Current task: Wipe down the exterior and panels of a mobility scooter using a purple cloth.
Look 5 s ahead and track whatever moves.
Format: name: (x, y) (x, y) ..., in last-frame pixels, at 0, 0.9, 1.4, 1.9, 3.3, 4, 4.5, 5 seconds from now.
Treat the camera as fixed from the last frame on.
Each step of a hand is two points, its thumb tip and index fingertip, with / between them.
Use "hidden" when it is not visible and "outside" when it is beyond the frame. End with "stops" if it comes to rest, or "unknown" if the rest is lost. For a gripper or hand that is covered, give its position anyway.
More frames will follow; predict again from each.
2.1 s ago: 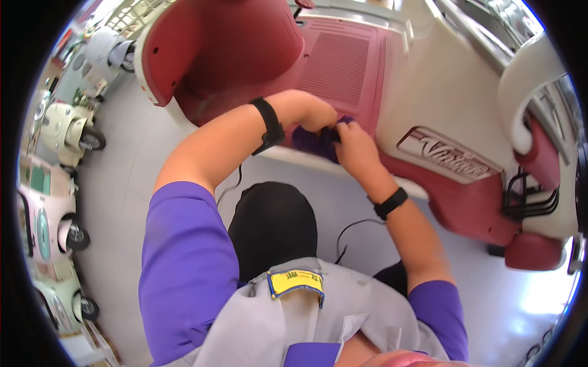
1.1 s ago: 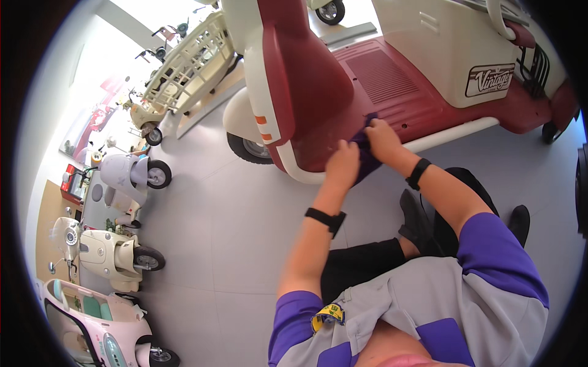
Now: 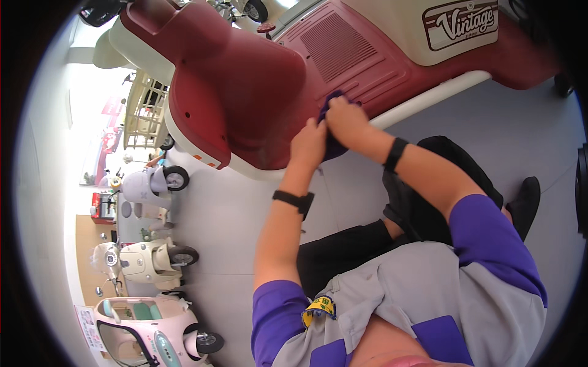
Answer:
purple cloth: (331, 128) (337, 130) (320, 146) (342, 126) (299, 147) (296, 146) (319, 92) (312, 111)
left hand: (321, 132)/(325, 125) (327, 154)/(328, 140) (307, 152)/(314, 138) (337, 130)/(337, 121) (299, 151)/(296, 146) (297, 145)/(292, 139) (315, 94)/(314, 88) (303, 117)/(303, 113)
right hand: (333, 123)/(334, 119) (336, 145)/(336, 140) (325, 137)/(326, 134) (340, 113)/(338, 109) (299, 139)/(300, 137) (289, 127)/(289, 122) (316, 79)/(316, 73) (308, 108)/(312, 106)

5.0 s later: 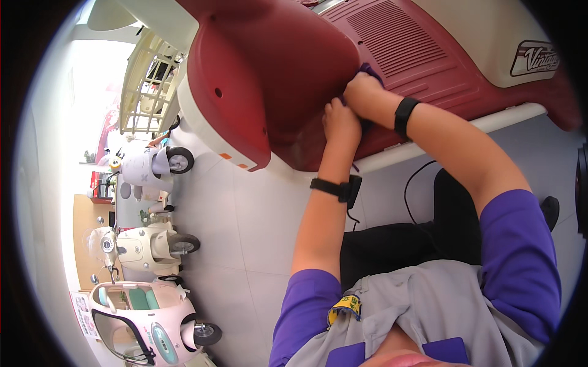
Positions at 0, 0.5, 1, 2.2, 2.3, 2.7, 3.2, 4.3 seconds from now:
purple cloth: (358, 106) (362, 142) (364, 125) (331, 157) (336, 161) (299, 162) (309, 162) (350, 191)
left hand: (349, 112)/(348, 106) (356, 139)/(351, 132) (356, 128)/(353, 125) (324, 157)/(321, 157) (328, 164)/(324, 163) (329, 162)/(314, 159) (338, 167)/(328, 163) (340, 195)/(335, 179)
right hand: (354, 101)/(358, 100) (352, 122)/(347, 118) (353, 110)/(356, 106) (304, 137)/(302, 138) (307, 145)/(303, 146) (286, 146)/(284, 150) (305, 154)/(303, 153) (326, 170)/(319, 164)

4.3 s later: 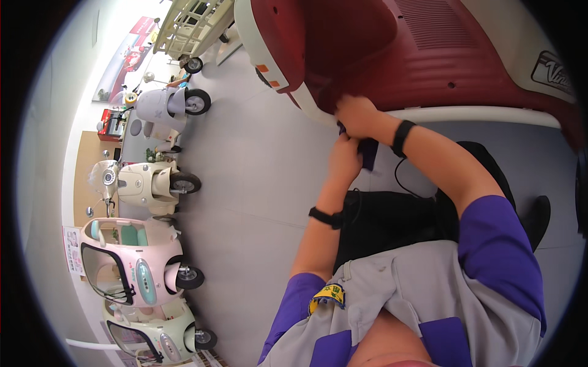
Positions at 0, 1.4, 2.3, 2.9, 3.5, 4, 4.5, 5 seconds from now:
purple cloth: (364, 147) (337, 118) (379, 92) (350, 96) (351, 99) (362, 95) (353, 96) (357, 101)
left hand: (354, 148)/(352, 132) (303, 120)/(299, 108) (373, 95)/(364, 78) (342, 129)/(340, 115) (346, 122)/(345, 117) (354, 99)/(333, 85) (350, 90)/(336, 90) (357, 108)/(344, 94)
right hand: (346, 122)/(339, 116) (363, 93)/(366, 93) (377, 92)/(376, 68) (354, 116)/(357, 99) (365, 118)/(362, 94) (347, 88)/(349, 86) (336, 84)/(325, 79) (347, 101)/(340, 92)

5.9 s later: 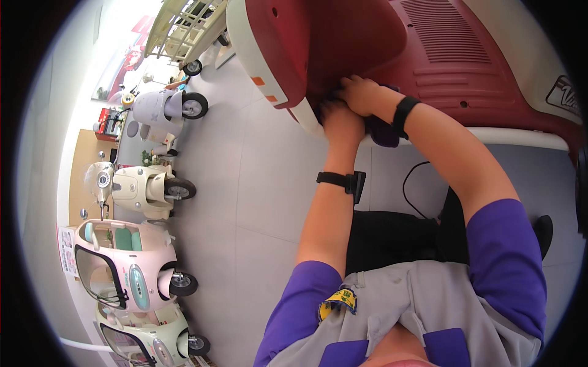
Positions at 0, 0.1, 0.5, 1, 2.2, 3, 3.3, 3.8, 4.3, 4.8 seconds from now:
purple cloth: (372, 117) (368, 115) (362, 106) (423, 111) (410, 121) (444, 118) (390, 119) (478, 116) (395, 115) (391, 97)
left hand: (355, 115)/(344, 103) (350, 104)/(337, 96) (349, 105)/(341, 94) (418, 109)/(413, 99) (389, 108)/(388, 97) (421, 107)/(424, 92) (369, 109)/(368, 95) (470, 94)/(475, 80) (373, 100)/(369, 88) (392, 84)/(384, 72)
right hand: (347, 101)/(337, 95) (344, 95)/(335, 90) (334, 97)/(334, 92) (425, 98)/(417, 86) (403, 108)/(397, 94) (432, 99)/(430, 89) (378, 103)/(377, 96) (486, 90)/(487, 77) (379, 91)/(376, 78) (394, 85)/(389, 74)

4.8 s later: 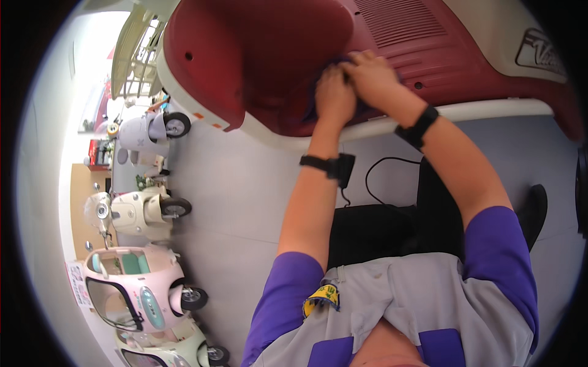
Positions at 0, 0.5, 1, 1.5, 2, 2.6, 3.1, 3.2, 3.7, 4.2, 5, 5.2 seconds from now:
purple cloth: (351, 90) (332, 95) (332, 102) (448, 80) (386, 93) (436, 80) (349, 91) (350, 91) (406, 85) (366, 65) (340, 105) (338, 97)
left hand: (350, 76)/(341, 66) (327, 106)/(304, 89) (338, 112)/(317, 99) (456, 91)/(450, 61) (401, 102)/(394, 78) (440, 97)/(436, 61) (344, 96)/(325, 78) (356, 86)/(336, 73) (401, 106)/(394, 76) (361, 73)/(351, 53) (335, 100)/(324, 84) (333, 91)/(322, 75)
right hand: (352, 77)/(346, 67) (314, 94)/(314, 88) (333, 115)/(328, 108) (463, 84)/(461, 65) (405, 99)/(405, 90) (438, 73)/(437, 59) (334, 88)/(334, 79) (348, 76)/(349, 69) (405, 95)/(409, 72) (359, 66)/(358, 39) (339, 90)/(331, 80) (331, 88)/(328, 80)

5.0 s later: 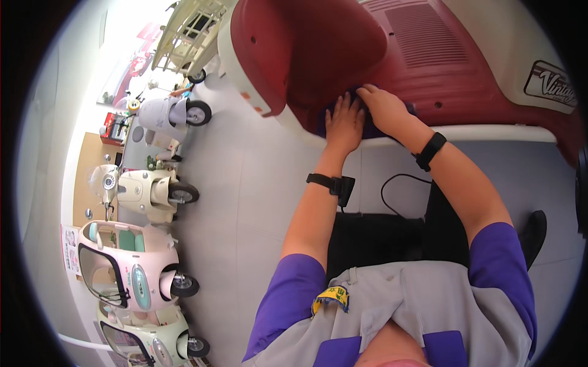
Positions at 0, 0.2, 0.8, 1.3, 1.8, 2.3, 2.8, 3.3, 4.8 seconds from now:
purple cloth: (366, 117) (365, 110) (367, 129) (365, 117) (400, 121) (392, 66) (364, 102) (259, 18) (288, 59)
left hand: (362, 112)/(353, 96) (361, 104)/(353, 88) (365, 132)/(359, 113) (358, 102)/(351, 91) (398, 102)/(394, 83) (385, 88)/(381, 73) (347, 114)/(348, 102) (228, 20)/(232, 10) (292, 86)/(261, 68)
right hand: (367, 103)/(362, 94) (360, 101)/(357, 94) (370, 129)/(364, 109) (360, 105)/(353, 88) (397, 92)/(396, 82) (386, 65)/(385, 57) (368, 88)/(362, 76) outside (300, 58)/(285, 42)

